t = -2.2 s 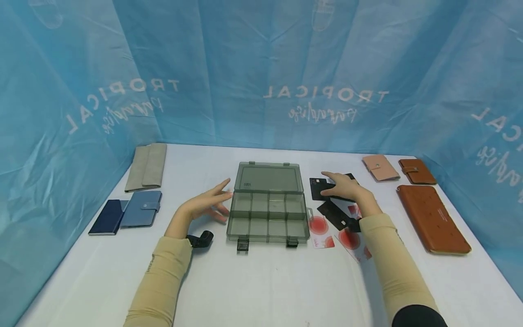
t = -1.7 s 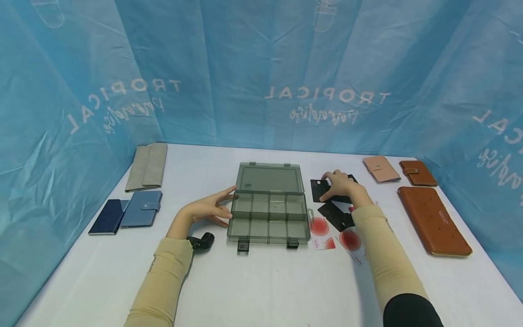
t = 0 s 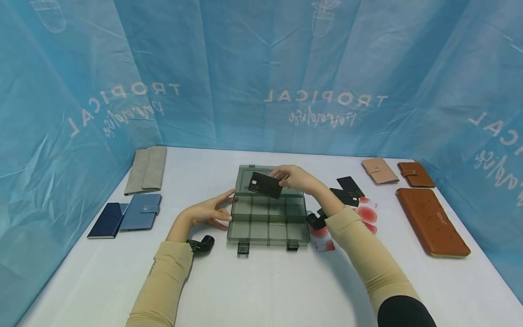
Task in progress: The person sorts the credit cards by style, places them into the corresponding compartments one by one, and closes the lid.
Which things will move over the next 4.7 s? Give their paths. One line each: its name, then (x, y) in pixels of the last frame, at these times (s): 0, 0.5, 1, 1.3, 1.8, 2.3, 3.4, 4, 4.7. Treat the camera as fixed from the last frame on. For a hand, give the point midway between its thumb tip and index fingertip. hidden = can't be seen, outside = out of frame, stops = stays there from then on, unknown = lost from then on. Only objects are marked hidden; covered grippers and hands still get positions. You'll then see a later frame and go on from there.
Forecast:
black credit card: (266, 184) (252, 203) (248, 210) stops
black credit card: (336, 216) (336, 216) (336, 216) (336, 216) (336, 216) (336, 216) (334, 216) (330, 197) (300, 189)
right hand: (269, 179) (256, 197) (253, 201) (250, 203) (250, 205) (256, 197) (326, 214) (328, 186) (303, 180)

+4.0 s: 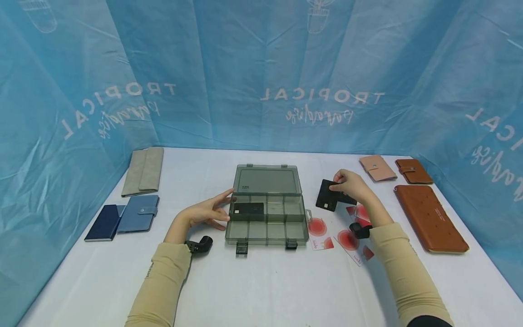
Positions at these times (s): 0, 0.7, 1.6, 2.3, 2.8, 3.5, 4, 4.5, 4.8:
black credit card: (328, 195) (298, 188) (283, 210) stops
black credit card: (346, 198) (346, 198) (346, 198) (341, 195) (338, 193) (331, 189) (309, 180) (277, 184) (262, 198)
right hand: (326, 185) (300, 179) (284, 202) (296, 191) (325, 189) (319, 179) (306, 168) (275, 175) (260, 189)

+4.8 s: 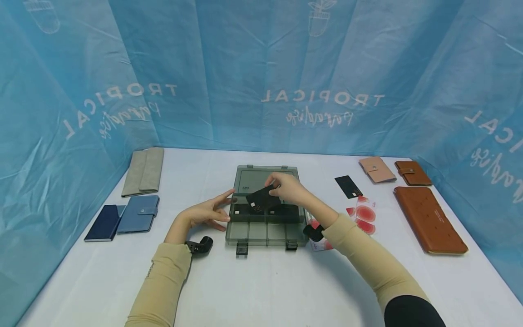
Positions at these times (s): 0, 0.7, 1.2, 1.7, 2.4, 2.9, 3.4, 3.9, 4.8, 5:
black credit card: (263, 199) (248, 208) stops
black credit card: (348, 186) (348, 186) (348, 186) (348, 186) (337, 194) (324, 184) (300, 185) (285, 208) stops
right hand: (261, 189) (254, 201) (260, 200) (319, 176) (325, 187) (318, 172) (300, 176) (287, 202) (299, 202) (309, 216)

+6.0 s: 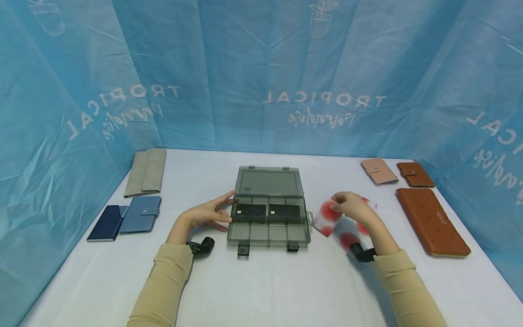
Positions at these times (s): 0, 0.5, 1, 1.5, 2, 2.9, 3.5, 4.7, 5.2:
red and white card: (328, 217) (312, 199) (269, 217) (250, 234) stops
red and white card: (369, 204) (369, 204) (369, 204) (369, 204) (369, 204) (357, 205) (350, 205) (334, 200) (296, 215)
right hand: (323, 204) (315, 188) (273, 206) (256, 226) (253, 230) (331, 200) (345, 209) (335, 194) (298, 208)

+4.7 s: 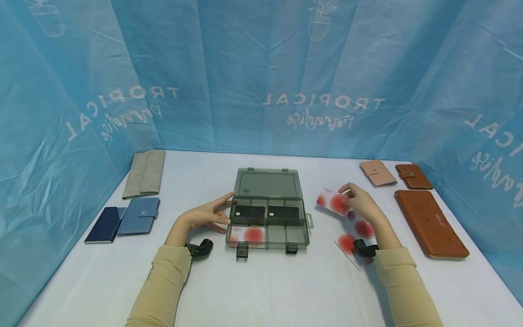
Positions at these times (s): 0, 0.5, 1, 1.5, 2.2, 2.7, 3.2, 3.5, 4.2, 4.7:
red and white card: (333, 202) (295, 216) (287, 235) stops
red and white card: (362, 226) (362, 226) (362, 226) (362, 226) (362, 226) (358, 222) (355, 218) (342, 205) (276, 208) (249, 234)
right hand: (334, 196) (297, 210) (285, 227) (285, 228) (343, 216) (355, 223) (353, 221) (339, 201) (280, 203) (253, 225)

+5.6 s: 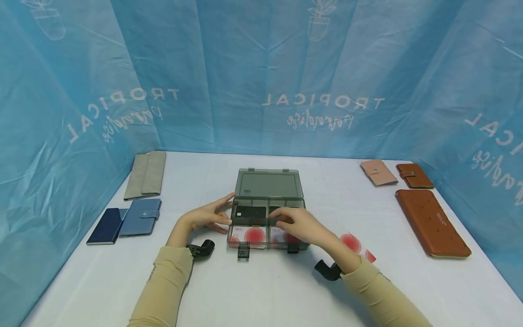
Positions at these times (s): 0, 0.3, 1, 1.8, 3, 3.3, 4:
red and white card: (355, 248) (355, 248) (352, 244) (329, 204) (288, 231) (286, 233) (286, 236)
right hand: (268, 220) (307, 220) (348, 243) (328, 202) (287, 221) (284, 225) (290, 193)

